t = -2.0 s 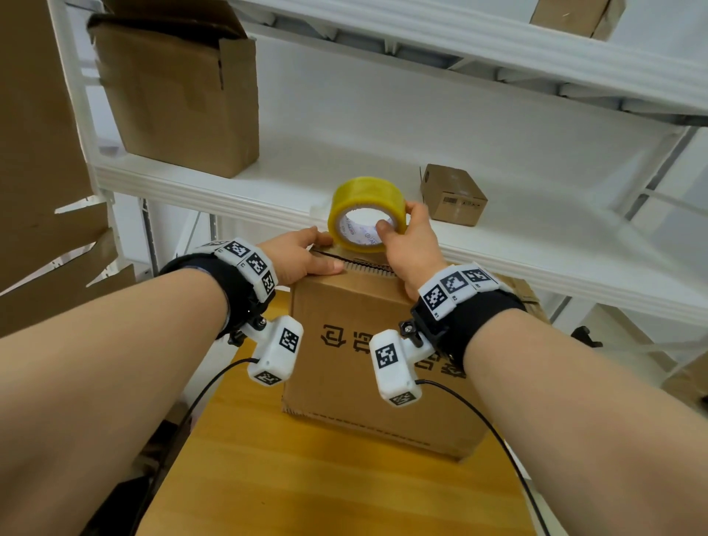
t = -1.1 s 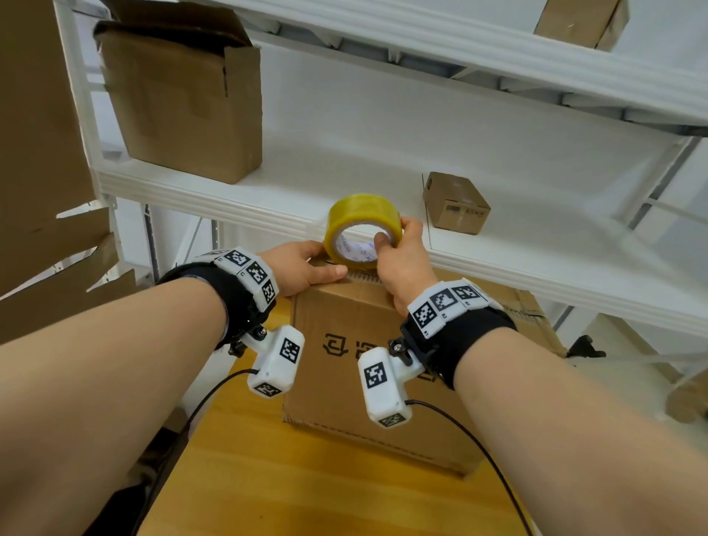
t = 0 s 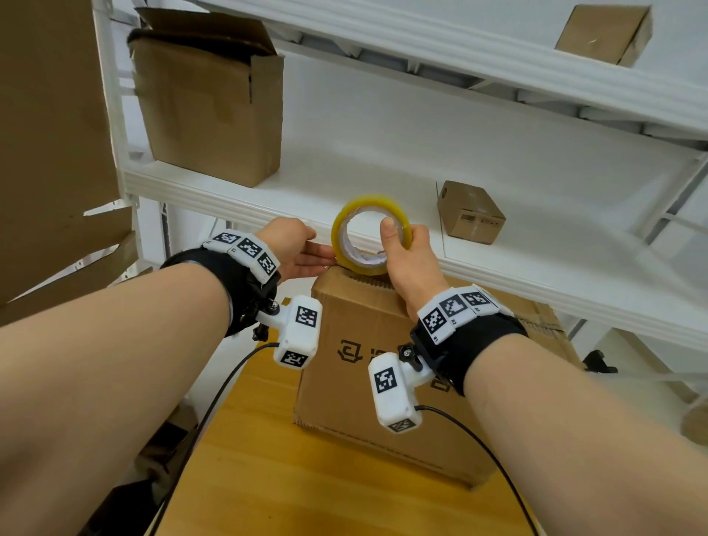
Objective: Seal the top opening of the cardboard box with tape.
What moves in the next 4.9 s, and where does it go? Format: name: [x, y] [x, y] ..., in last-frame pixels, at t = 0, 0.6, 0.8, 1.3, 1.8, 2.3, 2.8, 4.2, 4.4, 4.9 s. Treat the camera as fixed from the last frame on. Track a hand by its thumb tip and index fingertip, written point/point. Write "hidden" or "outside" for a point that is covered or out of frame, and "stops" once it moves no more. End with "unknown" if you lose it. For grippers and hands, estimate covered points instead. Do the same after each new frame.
yellowish roll of clear packing tape: [371, 234] [364, 234] [368, 229] [378, 227] [379, 227] [386, 222] [377, 223] [381, 225] [383, 225] [374, 223]
left hand: [309, 232]/[320, 238] [303, 231]/[314, 237] [306, 224]/[319, 227] [327, 230]/[339, 236] [339, 236]/[353, 241] [336, 234]/[345, 239] [320, 238]/[329, 239] [339, 234]/[337, 241] [337, 233]/[336, 241] [321, 221]/[326, 230]
right hand: [389, 217]/[395, 233] [376, 219]/[384, 246] [385, 214]/[392, 237] [395, 210]/[392, 242] [396, 210]/[400, 238] [401, 205]/[393, 234] [368, 224]/[391, 234] [396, 215]/[395, 231] [396, 218]/[396, 231] [380, 224]/[384, 236]

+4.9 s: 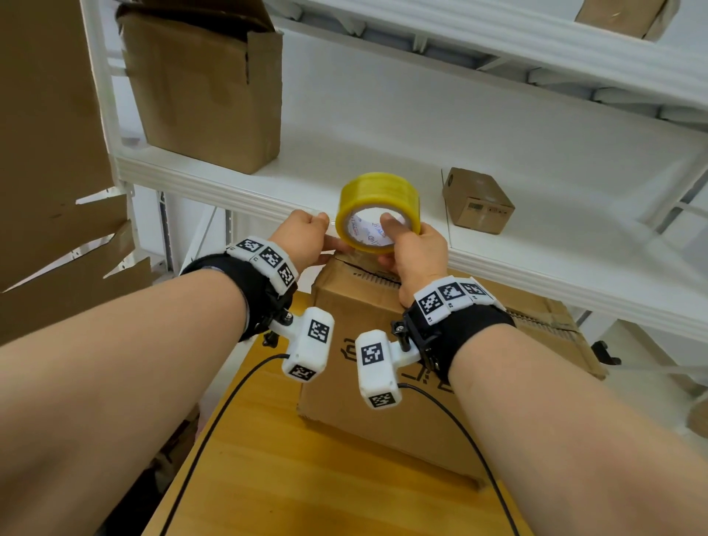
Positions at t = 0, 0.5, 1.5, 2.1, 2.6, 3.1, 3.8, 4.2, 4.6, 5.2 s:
yellowish roll of clear packing tape: [378, 212] [390, 214] [375, 204] [381, 210] [382, 207] [365, 210] [370, 216] [369, 222] [369, 224] [366, 229]
left hand: [322, 211]/[328, 220] [341, 220]/[338, 229] [327, 215]/[328, 229] [316, 217]/[320, 230] [297, 223]/[306, 223] [284, 236]/[294, 239] [294, 257]/[307, 258] [282, 271]/[298, 266] [278, 277]/[294, 272] [296, 277]/[298, 286]
right hand: [384, 214]/[388, 226] [409, 199]/[395, 223] [374, 220]/[391, 215] [395, 201]/[389, 227] [403, 199]/[399, 212] [380, 188]/[378, 223] [381, 193]/[385, 212] [378, 200]/[390, 219] [374, 203]/[385, 219] [368, 207]/[382, 216]

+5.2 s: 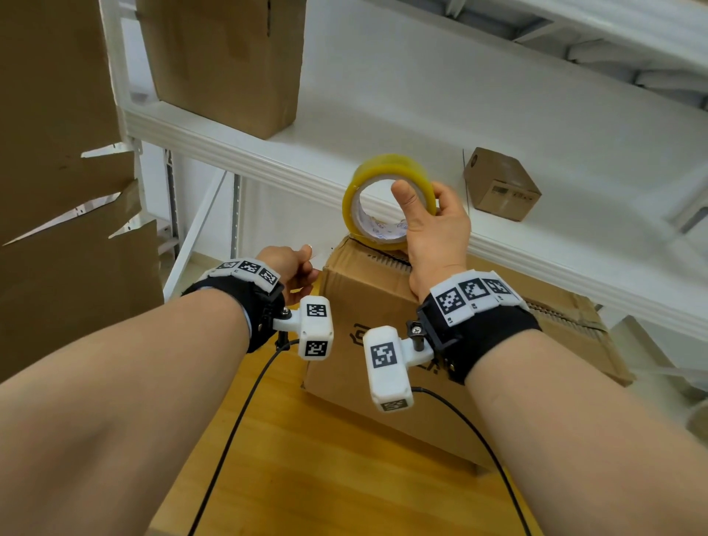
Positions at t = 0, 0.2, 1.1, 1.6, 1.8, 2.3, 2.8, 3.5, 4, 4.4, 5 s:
yellowish roll of clear packing tape: [389, 202] [388, 202] [395, 203] [396, 205] [396, 205] [396, 203] [393, 204] [411, 217] [384, 202] [380, 204] [388, 206]
cardboard box with printed Chinese characters: [435, 348] [435, 348] [435, 348] [435, 348] [435, 348] [438, 350] [437, 353] [438, 355] [426, 342] [411, 341] [415, 340]
left hand: [309, 249]/[310, 259] [317, 256]/[320, 267] [316, 320]/[321, 325] [347, 257]/[357, 262] [345, 258]/[346, 262] [376, 275]/[386, 232] [377, 271]/[375, 226] [374, 273]/[373, 234] [348, 262]/[344, 224] [333, 258]/[337, 219] [342, 252]/[345, 216]
right hand: [394, 179]/[408, 189] [394, 180]/[407, 192] [398, 179]/[411, 194] [400, 178]/[409, 196] [401, 177]/[410, 196] [403, 177]/[411, 195] [394, 181]/[412, 195] [418, 191]/[429, 211] [387, 175]/[404, 195] [386, 175]/[400, 197] [391, 180]/[403, 198]

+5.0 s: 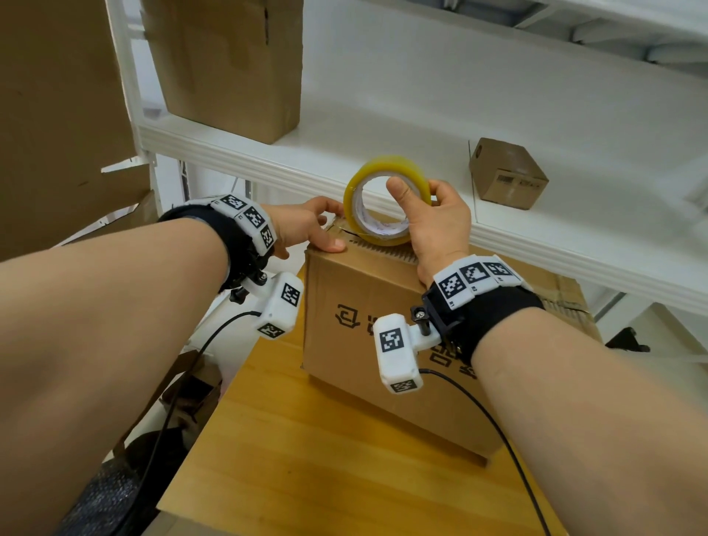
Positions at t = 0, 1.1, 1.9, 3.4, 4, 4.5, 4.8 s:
left hand: [345, 248]/[347, 213] [382, 255]/[382, 213] [374, 254]/[378, 216] [387, 255]/[372, 210] [382, 257]/[372, 213] [376, 252]/[372, 217] [374, 253]/[373, 218]
right hand: [388, 174]/[402, 191] [399, 178]/[412, 195] [401, 182]/[414, 200] [398, 175]/[416, 199] [402, 173]/[416, 202] [396, 174]/[412, 191] [381, 201]/[423, 192]

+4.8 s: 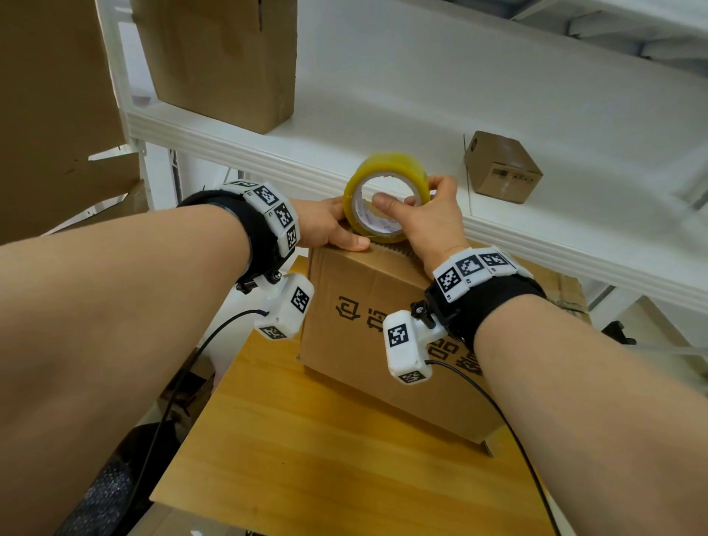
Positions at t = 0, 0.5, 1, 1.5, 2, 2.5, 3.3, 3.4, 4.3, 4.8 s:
yellowish roll of clear packing tape: [386, 198] [392, 197] [390, 189] [385, 188] [414, 199] [412, 202] [432, 211] [433, 210] [433, 213] [399, 199]
cardboard box with printed Chinese characters: [420, 323] [421, 322] [418, 321] [411, 317] [416, 315] [417, 316] [419, 318] [419, 317] [424, 318] [398, 315]
left hand: [369, 245]/[367, 209] [381, 247]/[369, 203] [364, 236]/[363, 201] [353, 228]/[360, 206] [362, 218]/[363, 191] [398, 247]/[379, 202] [394, 247]/[368, 204] [395, 247]/[372, 203] [404, 288]/[394, 216] [346, 277]/[363, 204]
right hand: [376, 192]/[418, 183] [391, 180]/[416, 192] [401, 165]/[407, 189] [393, 166]/[402, 178] [421, 175]/[433, 170] [417, 180]/[433, 205] [436, 196]/[451, 192] [439, 195]/[452, 189] [435, 216]/[453, 200] [403, 196]/[411, 209]

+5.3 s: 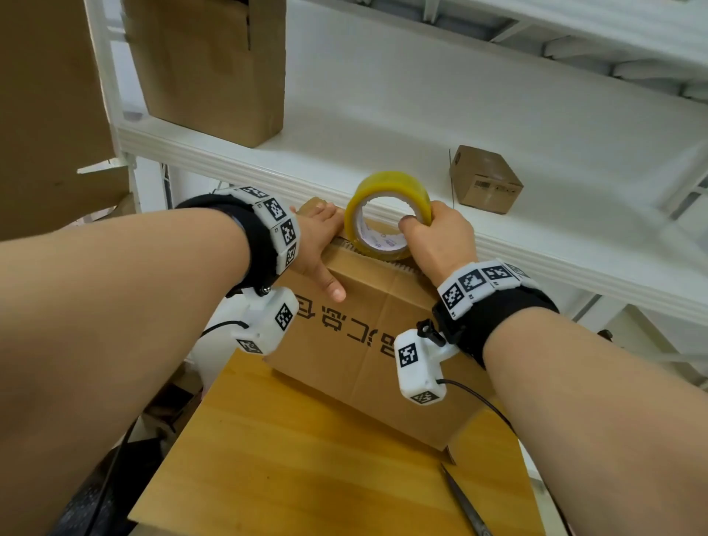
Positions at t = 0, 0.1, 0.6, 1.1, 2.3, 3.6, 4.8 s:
yellowish roll of clear packing tape: [388, 216] [400, 220] [406, 224] [406, 223] [400, 233] [412, 228] [419, 228]
cardboard box with printed Chinese characters: [383, 330] [384, 330] [387, 332] [389, 333] [372, 361] [382, 343] [386, 347]
left hand: [344, 298]/[348, 212] [344, 298]/[347, 213] [358, 308]/[360, 216] [358, 307]/[364, 214] [339, 315]/[362, 228] [355, 303]/[349, 225] [370, 312]/[381, 220]
right hand: [406, 216]/[413, 228] [421, 220]/[425, 230] [427, 223]/[433, 232] [414, 211]/[432, 237] [396, 220]/[419, 241] [417, 204]/[429, 221] [430, 232]/[435, 231]

